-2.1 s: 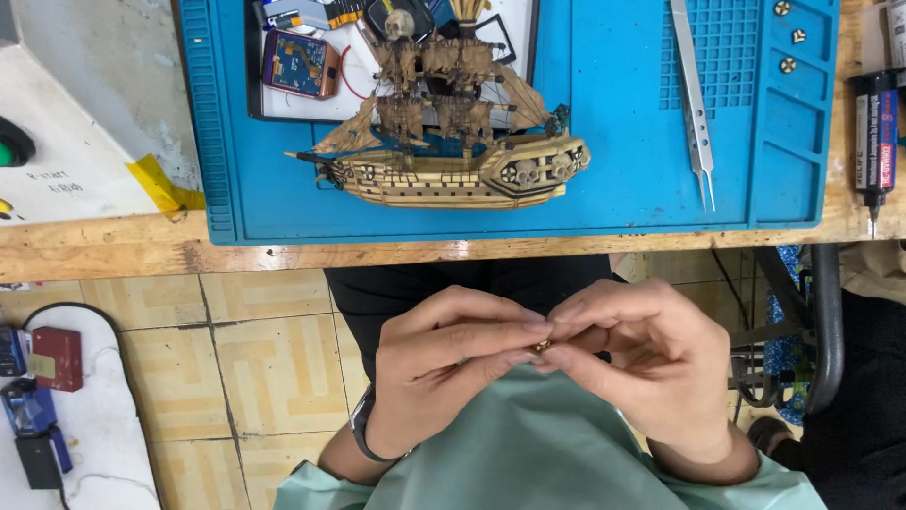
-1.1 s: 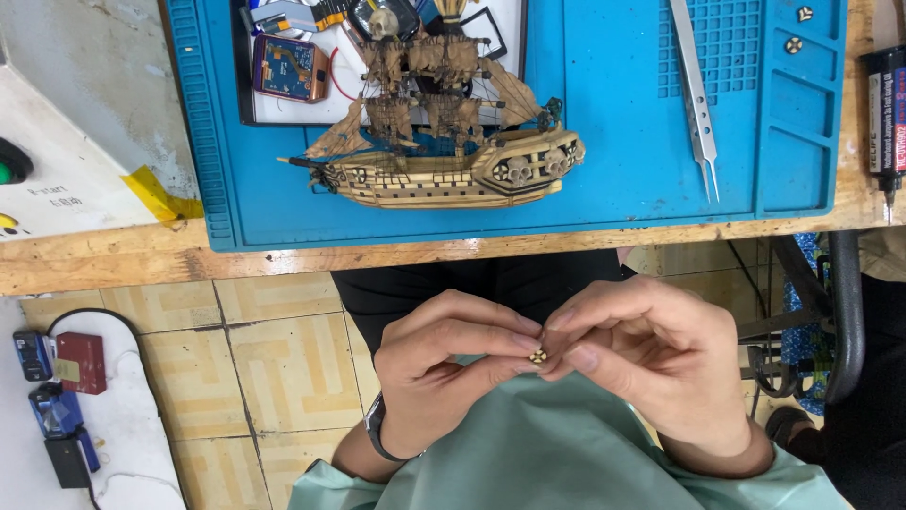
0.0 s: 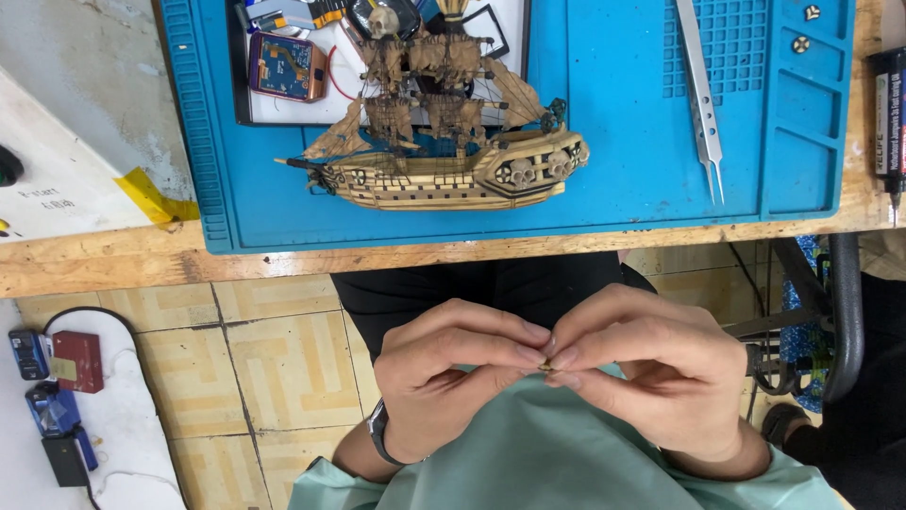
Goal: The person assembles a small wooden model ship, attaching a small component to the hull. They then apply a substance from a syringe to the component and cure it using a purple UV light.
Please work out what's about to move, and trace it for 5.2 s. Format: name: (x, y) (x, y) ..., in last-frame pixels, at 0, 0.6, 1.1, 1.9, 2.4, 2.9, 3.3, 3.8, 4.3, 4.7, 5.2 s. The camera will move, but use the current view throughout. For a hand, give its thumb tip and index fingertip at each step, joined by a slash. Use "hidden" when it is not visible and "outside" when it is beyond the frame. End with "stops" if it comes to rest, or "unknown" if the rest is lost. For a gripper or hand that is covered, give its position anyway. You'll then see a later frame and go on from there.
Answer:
small round wooden ornament: (546, 367) (549, 367) (550, 360) (536, 364) (536, 382) (529, 371) (526, 365) (528, 359) (545, 366) (548, 384) (553, 390)
left hand: (533, 366)/(532, 357) (534, 368)/(532, 355) (538, 358)/(541, 341) (520, 377)/(524, 347) (520, 389)/(516, 362) (519, 374)/(520, 354) (515, 371)/(524, 347) (522, 366)/(522, 339) (536, 378)/(541, 362) (550, 383)/(536, 377) (554, 389)/(540, 383)
right hand: (557, 378)/(564, 359) (555, 380)/(572, 355) (561, 358)/(561, 332) (548, 361)/(552, 325) (550, 385)/(554, 346) (541, 373)/(533, 335) (545, 364)/(539, 334) (544, 359)/(542, 332) (561, 349)/(561, 304) (587, 368)/(567, 335) (587, 368)/(577, 348)

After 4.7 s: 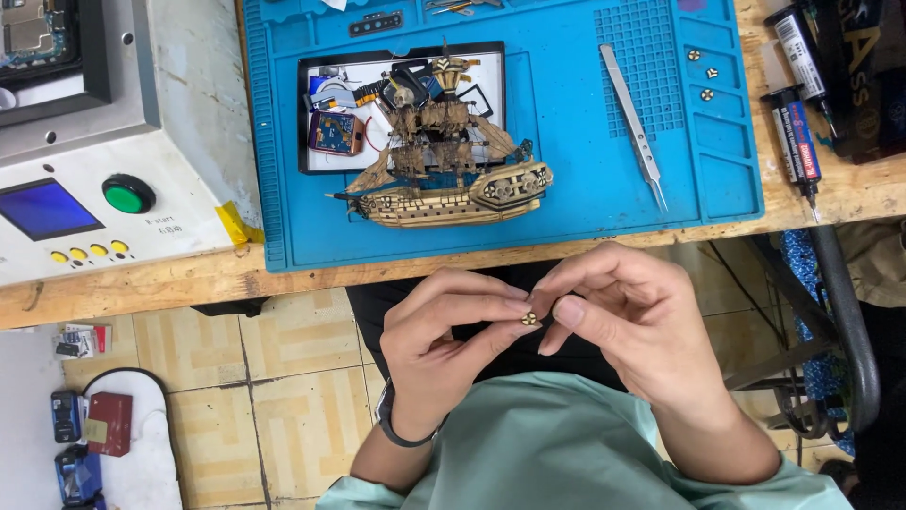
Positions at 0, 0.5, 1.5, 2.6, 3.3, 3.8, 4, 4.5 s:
small round wooden ornament: (529, 317) (532, 319) (533, 313) (529, 322) (527, 323) (526, 321) (522, 315) (549, 266)
left hand: (532, 319)/(519, 310) (534, 322)/(521, 312) (541, 317)/(521, 305) (527, 327)/(522, 304) (525, 326)/(521, 307) (521, 322)/(521, 303) (520, 318)/(510, 304) (468, 280)/(444, 266)
right hand: (558, 306)/(544, 289) (560, 310)/(552, 296) (555, 310)/(548, 289) (541, 315)/(537, 300) (541, 317)/(537, 303) (536, 318)/(536, 290) (536, 318)/(534, 297) (554, 267)/(557, 248)

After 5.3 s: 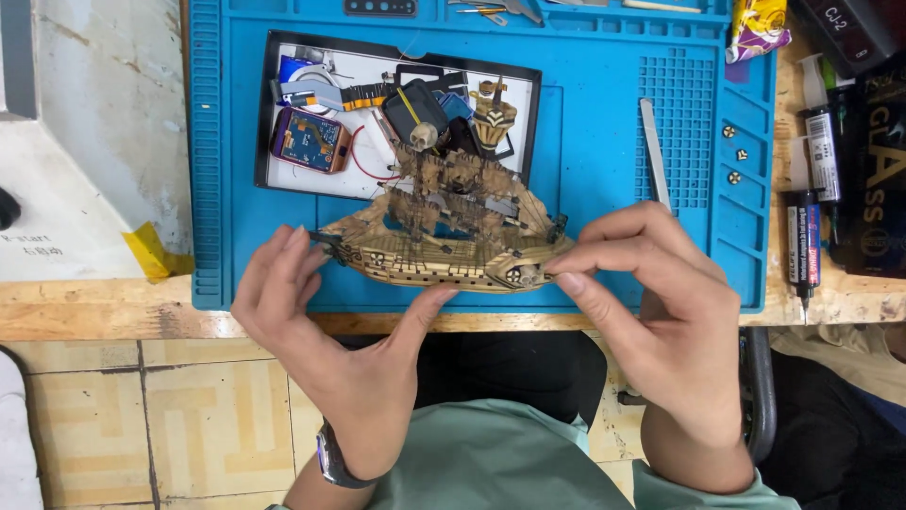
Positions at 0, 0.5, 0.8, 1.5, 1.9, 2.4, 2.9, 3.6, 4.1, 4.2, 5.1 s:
wooden model ship: (446, 231) (446, 236) (447, 235) (456, 244) (459, 243) (464, 239) (465, 238) (472, 241) (475, 243) (476, 243) (460, 270)
small round wooden ornament: (548, 273) (544, 279) (544, 276) (559, 283) (548, 286) (551, 282) (552, 282) (576, 286) (598, 295) (598, 295) (554, 306)
left hand: (451, 282)/(295, 237) (450, 288)/(282, 240) (449, 286)/(281, 238) (450, 288)/(281, 256) (456, 292)/(286, 256) (460, 289)/(293, 257) (460, 289)/(293, 257) (468, 291)/(301, 261) (471, 295)/(312, 266) (472, 295)/(311, 267) (445, 301)/(297, 297)
right hand: (559, 271)/(555, 263) (552, 280)/(550, 265) (554, 278)/(555, 267) (559, 298)/(583, 279) (547, 294)/(567, 281) (561, 285)/(569, 280) (557, 284)/(570, 278) (579, 296)/(605, 277) (601, 310)/(622, 289) (601, 308)/(620, 289) (559, 308)/(576, 300)

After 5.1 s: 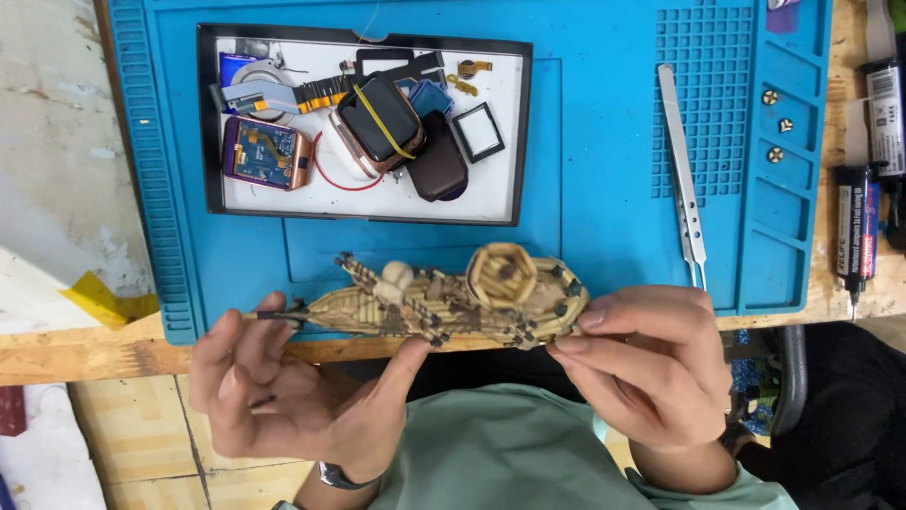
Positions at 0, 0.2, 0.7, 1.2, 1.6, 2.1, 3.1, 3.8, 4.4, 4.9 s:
wooden model ship: (442, 300) (443, 309) (447, 318) (446, 324) (442, 330) (437, 348) (427, 269) (421, 274) (418, 279) (437, 323)
small round wooden ornament: (549, 343) hidden hidden hidden hidden hidden (545, 304) (533, 308) (536, 313) (543, 352)
left hand: (428, 335)/(241, 373) (423, 337)/(237, 402) (303, 396)/(220, 367) (273, 398)/(221, 368) (240, 419)/(231, 366) (227, 414)/(203, 386) (442, 325)/(238, 351) (420, 336)/(205, 323) (406, 343)/(172, 310) (420, 357)/(199, 390)
right hand: (555, 343)/(574, 338) (551, 346)/(572, 342) (567, 369)/(586, 343) (564, 365)/(579, 346) (562, 361)/(570, 351) (554, 378)/(564, 358) (549, 317)/(568, 301) (541, 321)/(557, 304) (543, 325)/(560, 314) (541, 370)/(595, 263)

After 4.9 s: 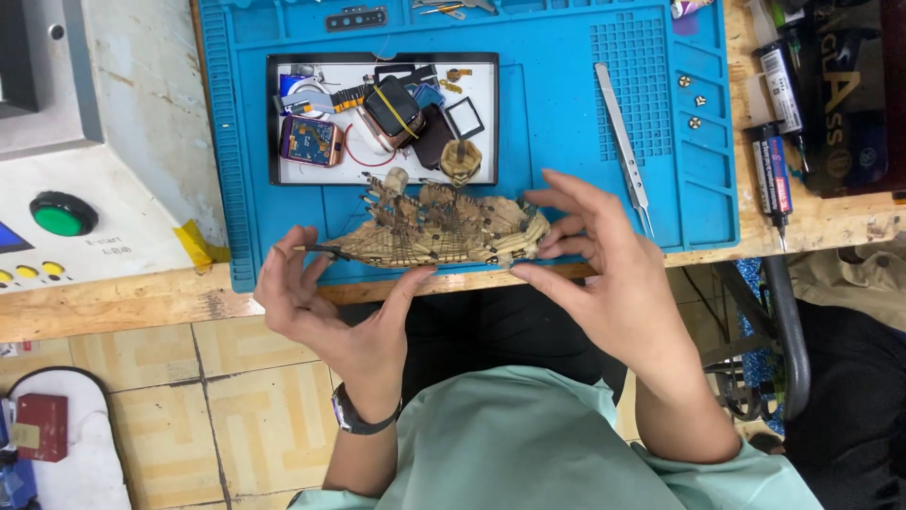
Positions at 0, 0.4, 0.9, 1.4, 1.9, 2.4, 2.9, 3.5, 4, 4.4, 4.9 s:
wooden model ship: (436, 229) (445, 273) (447, 270) (437, 235) (432, 222) (428, 223) (431, 226) (428, 230) (422, 235) outside outside
small round wooden ornament: (518, 255) hidden hidden hidden (521, 243) (517, 242) (585, 246) (577, 246) stops
left hand: (426, 267)/(276, 258) (414, 286)/(294, 324) (405, 278)/(301, 325) (429, 266)/(284, 280) (428, 263)/(282, 275) (426, 266)/(284, 281) (426, 265)/(281, 277) (422, 268)/(281, 281) (416, 286)/(221, 336) outside unknown
right hand: (519, 273)/(548, 180) (530, 278)/(531, 228) (531, 277)/(531, 226) (526, 275)/(556, 219) (526, 251)/(536, 240) (524, 246)/(534, 238) (590, 251)/(593, 249) (548, 297)/(567, 185) (496, 272)/(508, 167) outside outside

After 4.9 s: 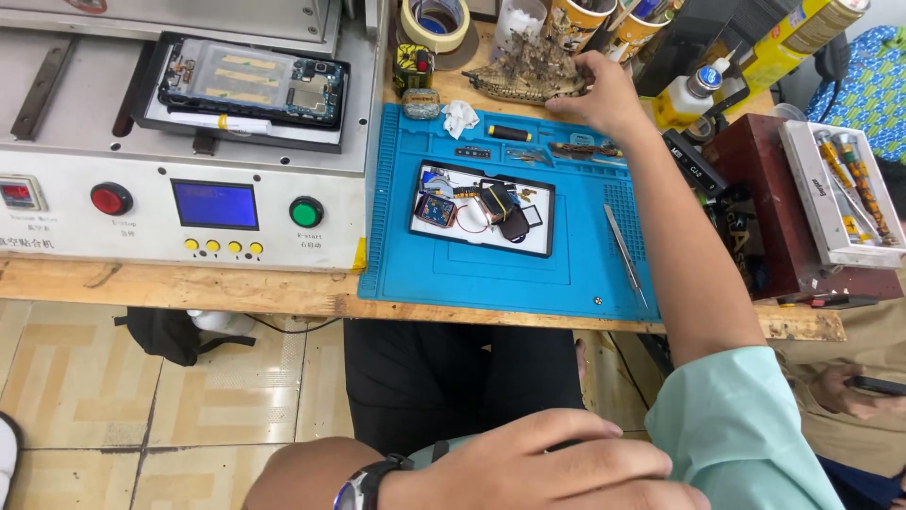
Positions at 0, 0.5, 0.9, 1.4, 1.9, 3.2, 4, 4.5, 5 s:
wooden model ship: (527, 71) (530, 77) (523, 92) (529, 68) stops
small round wooden ornament: (597, 300) (597, 300) (597, 300) (595, 254) (591, 200) (584, 196) (593, 209) stops
black syringe with needle: (712, 274) (712, 274) (712, 274) (712, 274) (712, 274) (702, 180) (709, 231) (702, 242) (703, 240)
left hand: outside/(689, 491) (621, 462)/(663, 446) (603, 310)/(597, 295) (632, 295)/(627, 289) (621, 194)/(626, 181) (600, 162)/(600, 136) (598, 168)/(598, 144) stops
right hand: (548, 104)/(572, 64) (552, 117)/(574, 63) (560, 110)/(576, 101) (630, 113)/(672, 45) (810, 223)/(809, 204) (683, 153)/(711, 123) (669, 213)/(771, 198) (669, 226)/(768, 207) (671, 226)/(765, 208)

